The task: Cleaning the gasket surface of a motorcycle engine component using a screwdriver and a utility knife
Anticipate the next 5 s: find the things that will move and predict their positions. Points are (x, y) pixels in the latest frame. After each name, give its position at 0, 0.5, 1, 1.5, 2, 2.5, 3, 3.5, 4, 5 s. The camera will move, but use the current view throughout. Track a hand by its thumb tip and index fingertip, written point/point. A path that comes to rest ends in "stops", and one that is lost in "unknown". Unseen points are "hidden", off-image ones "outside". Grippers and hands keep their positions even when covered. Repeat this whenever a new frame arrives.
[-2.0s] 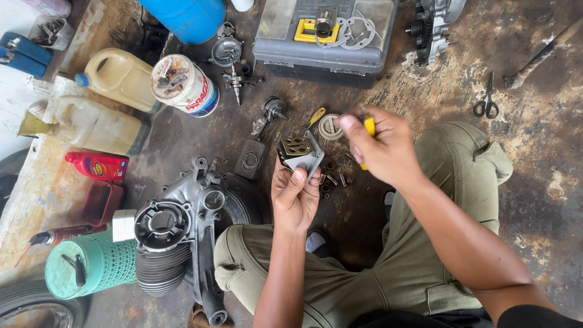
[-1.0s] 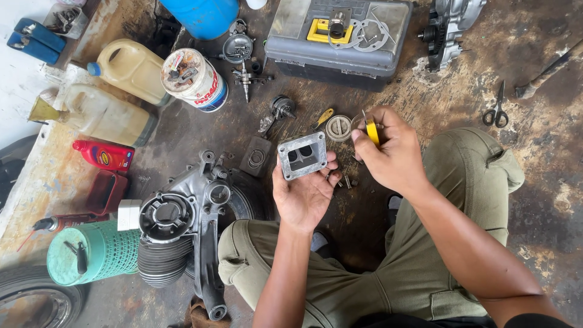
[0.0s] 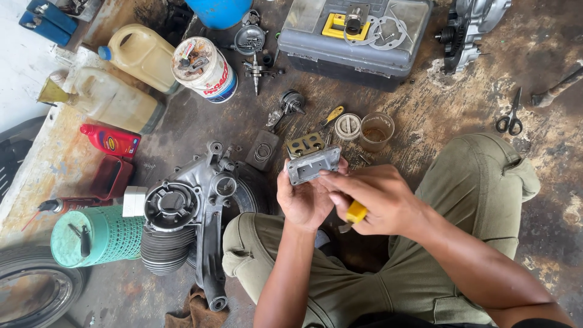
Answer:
grey metal reed valve block: (312, 161) (309, 155) (306, 149) (288, 144) (302, 159) (308, 179) (307, 182) (310, 185) (306, 183) (314, 181)
yellow utility knife: (356, 212) (374, 195) (341, 201) (373, 168) (337, 181) (345, 181) (346, 181) (351, 193) (352, 198) (344, 156)
left hand: (275, 161)/(323, 151) (279, 161)/(323, 146) (275, 156)/(324, 140) (259, 156)/(303, 135) (289, 166)/(318, 151) (321, 204)/(312, 157) (323, 203)/(308, 161) (320, 202)/(318, 165) (318, 198)/(313, 165) (346, 183)/(296, 164)
right hand: (334, 190)/(322, 177) (349, 185)/(336, 177) (334, 182)/(314, 159) (349, 167)/(351, 149) (319, 167)/(316, 169) (329, 184)/(324, 185) (334, 177)/(334, 179) (342, 181)/(343, 188) (348, 179)/(340, 191) (326, 180)/(328, 163)

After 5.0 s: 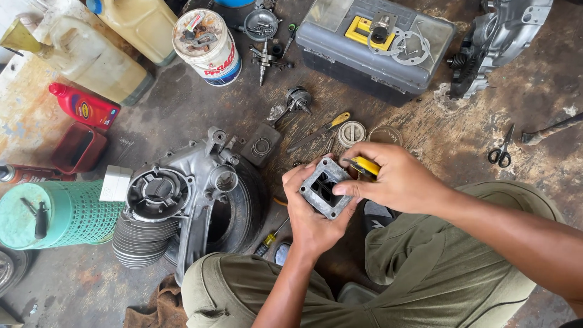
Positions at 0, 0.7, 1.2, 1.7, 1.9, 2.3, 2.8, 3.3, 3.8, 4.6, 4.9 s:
yellow utility knife: (364, 167) (367, 160) (366, 159) (367, 160) (367, 159) (376, 148) (378, 141) (378, 147) (383, 145) (403, 141) (403, 147)
left hand: (362, 195)/(312, 167) (363, 199)/(316, 168) (364, 197)/(317, 166) (364, 199)/(317, 167) (364, 200)/(316, 168) (364, 199)/(316, 168) (362, 197)/(315, 167) (361, 199)/(315, 167) (360, 205)/(325, 165) (359, 212)/(331, 167) (360, 213)/(333, 168)
right hand: (342, 189)/(346, 171) (342, 171)/(354, 185) (347, 167)/(353, 179) (345, 170)/(355, 180) (348, 165)/(359, 180) (358, 154)/(357, 157) (368, 142)/(354, 133) (360, 158)/(370, 157) (355, 158)/(375, 158) (359, 163)/(379, 163) (362, 175)/(377, 169)

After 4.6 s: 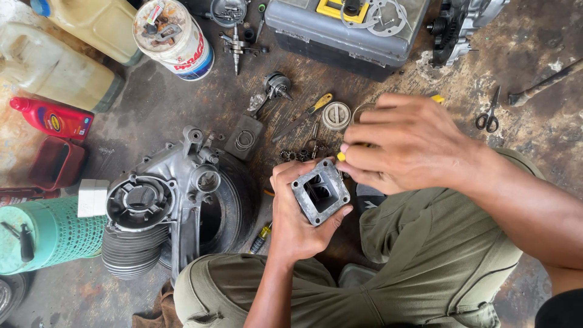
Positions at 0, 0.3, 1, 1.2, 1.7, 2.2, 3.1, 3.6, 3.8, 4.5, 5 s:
yellow utility knife: (387, 128) (388, 134) (390, 125) (387, 126) (363, 132) (362, 105) (355, 141) (361, 143) (364, 140) (380, 134) (379, 135)
left hand: (346, 209)/(311, 165) (347, 210)/(313, 166) (352, 214)/(316, 166) (349, 212)/(311, 164) (344, 205)/(307, 162) (341, 204)/(303, 162) (338, 202)/(293, 164) (338, 206)/(298, 164) (338, 206)/(298, 165) (338, 211)/(304, 166) (338, 211)/(304, 166)
right hand: (341, 156)/(362, 155) (346, 169)/(362, 162) (344, 148)/(363, 148) (340, 150)/(357, 148) (342, 139)/(364, 129) (342, 113)/(355, 98) (334, 150)/(354, 139) (333, 151)/(357, 151) (336, 151)/(358, 151) (336, 158)/(361, 154) (335, 161)/(357, 156)

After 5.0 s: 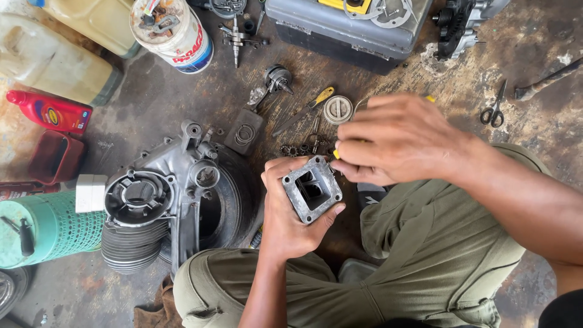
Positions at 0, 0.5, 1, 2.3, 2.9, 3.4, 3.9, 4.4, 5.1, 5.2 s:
yellow utility knife: (381, 128) (379, 128) (380, 128) (380, 131) (380, 140) stops
right hand: (335, 155)/(357, 150) (336, 153)/(358, 151) (336, 155)/(358, 151) (335, 159)/(356, 155) (342, 167)/(364, 169) (341, 167)/(366, 167) (340, 165)/(366, 163) (339, 164)/(364, 161) (343, 172)/(364, 171) (339, 164)/(362, 163)

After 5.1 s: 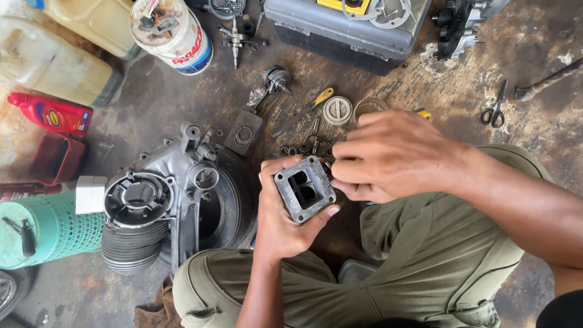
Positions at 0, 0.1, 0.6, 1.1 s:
right hand: (341, 173)/(362, 172) (337, 165)/(360, 164) (337, 165)/(361, 164) (336, 161)/(362, 159)

